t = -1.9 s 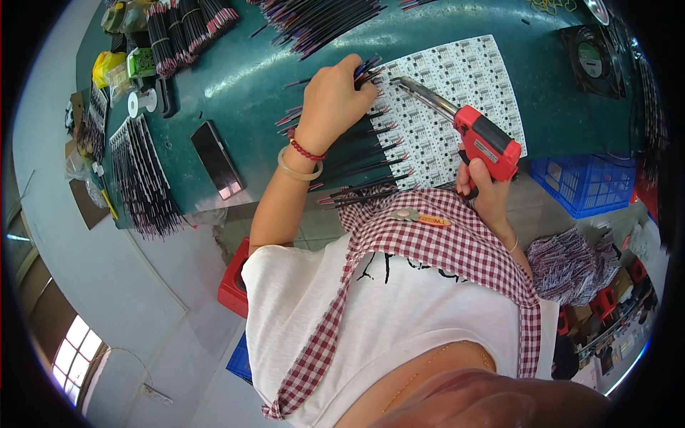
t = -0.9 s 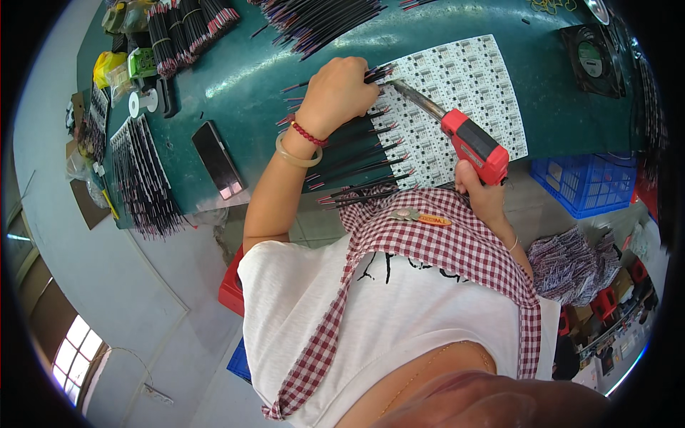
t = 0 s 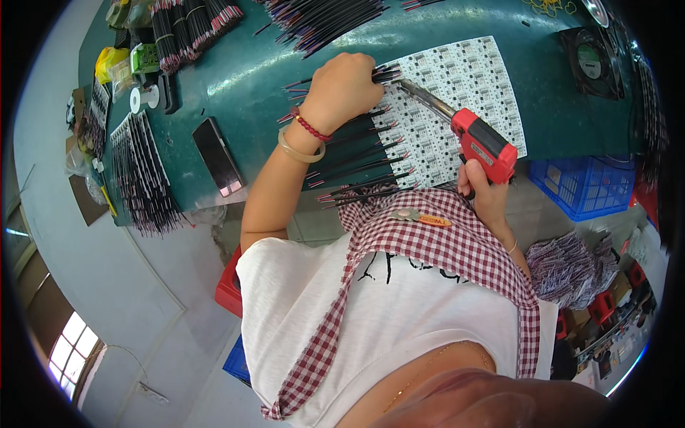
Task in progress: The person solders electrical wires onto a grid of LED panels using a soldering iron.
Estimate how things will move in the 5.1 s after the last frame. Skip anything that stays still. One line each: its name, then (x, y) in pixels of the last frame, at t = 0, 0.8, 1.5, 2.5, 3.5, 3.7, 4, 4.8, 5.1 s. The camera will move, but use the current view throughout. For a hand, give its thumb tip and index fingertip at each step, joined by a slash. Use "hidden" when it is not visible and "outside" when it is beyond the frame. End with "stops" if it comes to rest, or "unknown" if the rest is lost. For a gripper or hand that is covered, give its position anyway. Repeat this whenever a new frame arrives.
red soldering gun: (473, 134) (471, 136) (467, 134) (509, 148) (474, 143) (471, 146) (479, 145) stops
handful of black wires: (372, 76) (376, 77) (381, 78) (296, 108) (374, 94) stops
left hand: (368, 88)/(363, 86) (369, 84)/(363, 83) (370, 83)/(363, 81) (305, 113)/(292, 114) (381, 102)/(367, 97) stops
right hand: (466, 160)/(464, 172) (463, 162)/(462, 171) (463, 162)/(454, 160) (502, 171)/(491, 166) (472, 168)/(466, 182) (467, 171)/(465, 186) (472, 171)/(468, 188) (480, 167)/(468, 162) (476, 169)/(468, 183)

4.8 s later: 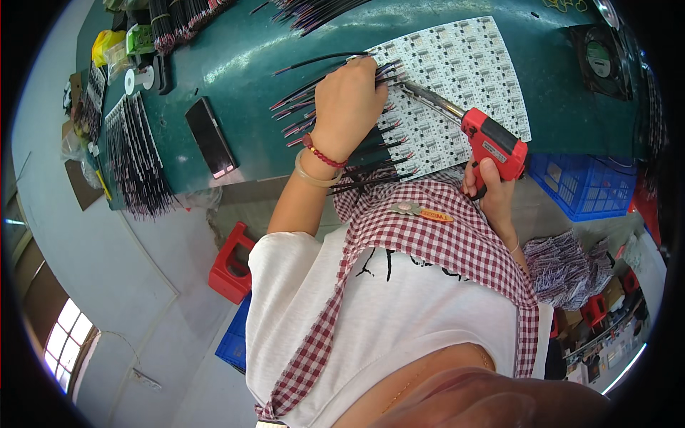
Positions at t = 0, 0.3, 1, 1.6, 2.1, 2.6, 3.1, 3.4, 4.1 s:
red soldering gun: (483, 132) (480, 133) (480, 138) (504, 147) (487, 144) (478, 151) stops
handful of black wires: (377, 75) (378, 75) (380, 75) (377, 106) (376, 99) (379, 94) (379, 94) (382, 97) (387, 98)
left hand: (381, 84)/(370, 76) (382, 84)/(370, 77) (382, 85)/(371, 76) (388, 109)/(380, 97) (391, 102)/(378, 94) (386, 100)/(376, 96) (385, 100)/(374, 95) (387, 104)/(379, 92) (388, 105)/(379, 99)
right hand: (482, 157)/(469, 151) (478, 159)/(469, 172) (475, 164)/(470, 184) (504, 175)/(488, 161) (488, 168)/(474, 166) (477, 175)/(470, 176) (479, 178)/(474, 193) stops

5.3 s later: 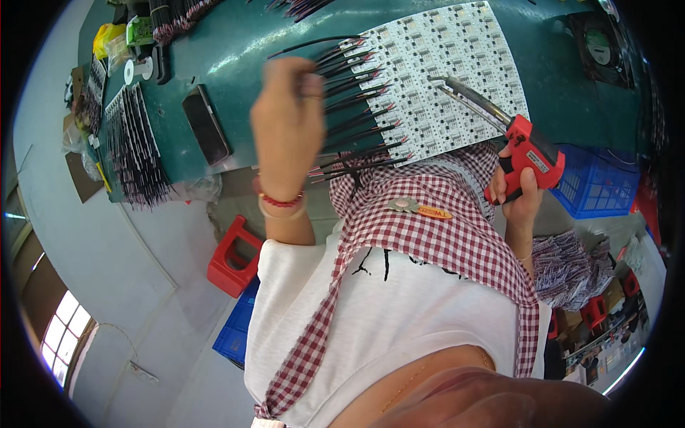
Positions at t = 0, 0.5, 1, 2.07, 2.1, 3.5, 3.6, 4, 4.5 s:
red soldering gun: (524, 141) (494, 144) (487, 147) (487, 150) (487, 151) (483, 161) (494, 162) (550, 133) (549, 106)
handful of black wires: (305, 86) (376, 94) (379, 93) (390, 97) (390, 97) (388, 93) (388, 93) (380, 100) (379, 72)
left hand: (305, 71)/(301, 65) (386, 97)/(377, 95) (385, 96)/(375, 97) (389, 101)/(380, 101) (389, 101)/(380, 101) (389, 98)/(378, 97) (389, 99)/(378, 97) (387, 105)/(377, 99) (388, 79)/(375, 73)
right hand: (531, 168)/(504, 149) (497, 169)/(479, 157) (486, 171)/(474, 176) (486, 175)/(476, 177) (486, 175)/(475, 177) (472, 190)/(472, 183) (482, 191)/(476, 185) (545, 156)/(521, 126) (549, 127)/(521, 101)

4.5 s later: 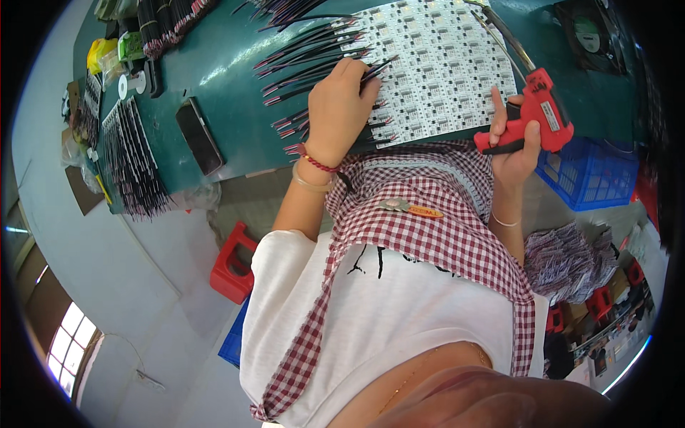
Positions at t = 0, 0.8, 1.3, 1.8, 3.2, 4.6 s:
red soldering gun: (541, 102) (548, 108) (509, 133) (484, 143) (479, 156) (474, 160)
handful of black wires: (368, 75) (274, 108) (364, 102) (372, 94) (379, 89) (383, 92)
left hand: (377, 82)/(364, 77) (280, 84)/(270, 75) (380, 100)/(369, 95) (383, 99)/(369, 98) (385, 99)/(370, 96) (386, 99)/(377, 94)
right hand: (541, 123)/(512, 98) (553, 137)/(517, 107) (516, 165)/(488, 140) (483, 172)/(469, 155) (466, 186)/(464, 183) (466, 186)/(466, 187)

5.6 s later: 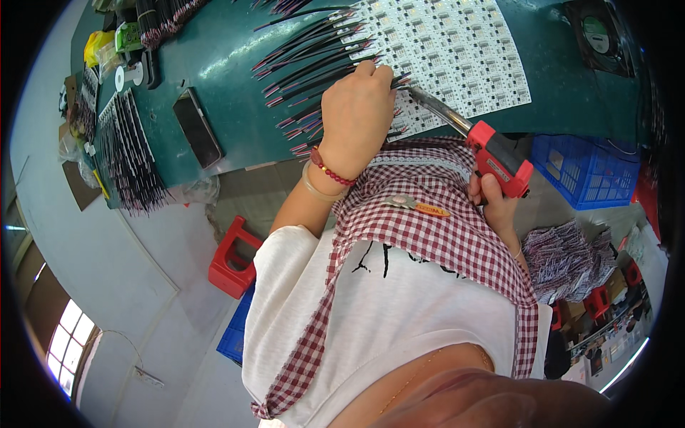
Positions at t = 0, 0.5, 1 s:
red soldering gun: (488, 146) (502, 149) (514, 156)
handful of black wires: (392, 85) (390, 84) (355, 89)
left hand: (394, 91)/(382, 89) (391, 93)/(380, 87) (362, 88)/(360, 86)
right hand: (481, 174)/(473, 181) (498, 177)/(483, 157) (510, 185)/(494, 160)

